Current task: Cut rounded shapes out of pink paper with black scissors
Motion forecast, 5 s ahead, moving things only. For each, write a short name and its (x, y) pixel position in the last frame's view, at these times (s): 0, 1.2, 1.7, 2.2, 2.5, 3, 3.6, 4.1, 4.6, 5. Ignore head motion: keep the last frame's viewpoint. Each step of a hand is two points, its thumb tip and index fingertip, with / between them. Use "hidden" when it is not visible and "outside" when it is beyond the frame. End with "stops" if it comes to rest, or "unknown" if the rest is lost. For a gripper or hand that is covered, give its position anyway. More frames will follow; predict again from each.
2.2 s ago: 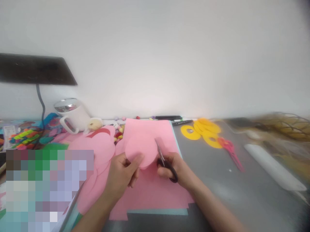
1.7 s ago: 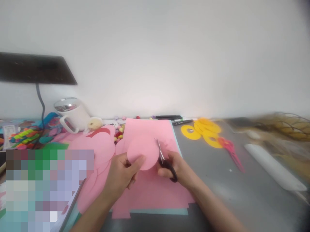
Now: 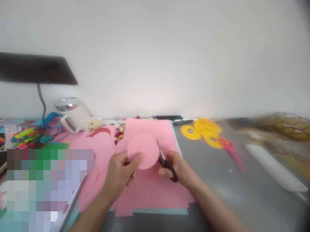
black scissors: (165, 163) (166, 164) (168, 154) (164, 162) stops
pink paper circle: (143, 151) (142, 151) (135, 142) (142, 147) (144, 149) (144, 149) stops
narrow pink paper offcut: hidden hidden (176, 156) (183, 167) (181, 167) (181, 162) (181, 162) stops
left hand: (143, 156)/(131, 172) (140, 154)/(130, 170) (134, 147)/(138, 163) (145, 155)/(145, 168) (148, 157)/(147, 176) (148, 158)/(147, 177) (147, 156)/(148, 173) (148, 160)/(145, 175) (144, 157)/(143, 174) (144, 153)/(143, 174)
right hand: (157, 173)/(164, 165) (154, 172)/(164, 168) (160, 159)/(159, 153) (157, 172)/(156, 165) (157, 170)/(159, 166) (158, 172)/(160, 166) (157, 170)/(160, 165) (157, 171)/(161, 166) (156, 170)/(158, 167) (155, 170)/(158, 167)

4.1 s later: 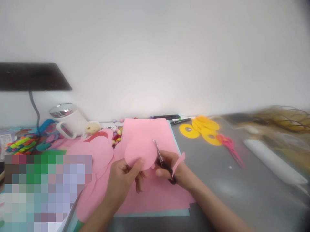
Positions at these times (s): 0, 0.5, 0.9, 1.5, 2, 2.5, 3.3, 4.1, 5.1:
pink paper circle: (140, 153) (140, 153) (139, 152) (138, 152) (140, 152) (143, 161) (143, 158) (140, 160) (138, 161)
narrow pink paper offcut: (179, 162) (178, 162) (177, 161) (177, 160) (180, 157) (196, 178) stops
left hand: (146, 163)/(144, 179) (142, 160)/(142, 178) (141, 156)/(141, 178) (140, 156)/(139, 176) (142, 160)/(140, 178) (142, 159)/(136, 174) (142, 157)/(141, 173) (138, 157)/(131, 179) (137, 156)/(130, 175)
right hand: (155, 173)/(159, 168) (153, 173)/(157, 169) (152, 173)/(156, 169) (151, 173)/(156, 169) (153, 164)/(157, 164) (149, 172)/(160, 167) (148, 173)/(156, 166) (153, 176)/(155, 171) (151, 179)/(160, 173)

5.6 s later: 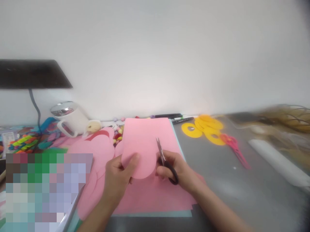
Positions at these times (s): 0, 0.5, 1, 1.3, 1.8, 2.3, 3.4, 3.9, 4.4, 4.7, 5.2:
black scissors: (165, 163) (169, 155) (168, 158) (171, 155) (164, 164) (164, 163) (164, 164) (165, 165) (166, 166) (166, 165) (170, 151)
pink paper circle: (139, 160) (142, 161) (142, 161) (145, 155) (142, 158) (141, 157) (141, 159) (144, 161) (144, 162) (144, 162) (135, 149)
wide pink paper offcut: hidden (155, 177) (153, 196) stops
left hand: (137, 155)/(130, 176) (143, 159)/(131, 174) (142, 157)/(127, 173) (146, 159)/(141, 175) (140, 158)/(130, 177) (139, 158)/(127, 176) (141, 158)/(129, 176) (145, 163)/(129, 176) (144, 164)/(128, 175) (142, 163)/(128, 175) (136, 152)/(127, 171)
right hand: (153, 171)/(158, 166) (159, 157)/(159, 156) (154, 164)/(160, 160) (156, 158)/(162, 154) (154, 173)/(162, 171) (156, 173)/(162, 169) (155, 175)/(166, 172) (157, 176)/(165, 171) (159, 183)/(166, 170) (159, 180)/(169, 171) (163, 155)/(160, 153)

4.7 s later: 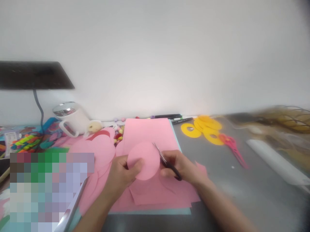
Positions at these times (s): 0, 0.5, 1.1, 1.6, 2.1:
black scissors: (166, 164) (170, 150) (186, 142) (193, 144) (186, 147)
pink paper circle: (144, 161) (135, 148) (121, 150) stops
wide pink paper offcut: (153, 194) (153, 194) (153, 194) (159, 188) (157, 158)
left hand: (143, 162)/(129, 174) (137, 151)/(128, 170) (130, 146)/(133, 150) (150, 173)/(154, 157) (160, 176)/(149, 151)
right hand: (159, 177)/(169, 169) (163, 154)/(160, 152) (175, 138)/(177, 138) (185, 136)/(188, 140) (180, 137)/(178, 145)

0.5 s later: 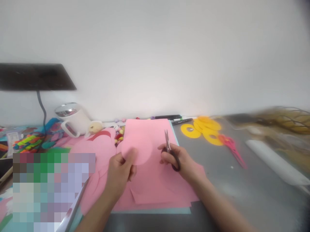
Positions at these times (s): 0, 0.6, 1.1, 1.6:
black scissors: (170, 150) (185, 143) (192, 144) (186, 147)
pink paper circle: (136, 148) (122, 150) stops
wide pink paper offcut: (153, 194) (153, 194) (159, 188) (157, 158)
left hand: (138, 151)/(129, 169) (131, 146)/(133, 150) (150, 173)/(154, 157) (160, 175)/(149, 151)
right hand: (163, 154)/(160, 152) (175, 139)/(177, 139) (185, 137)/(187, 140) (179, 137)/(178, 145)

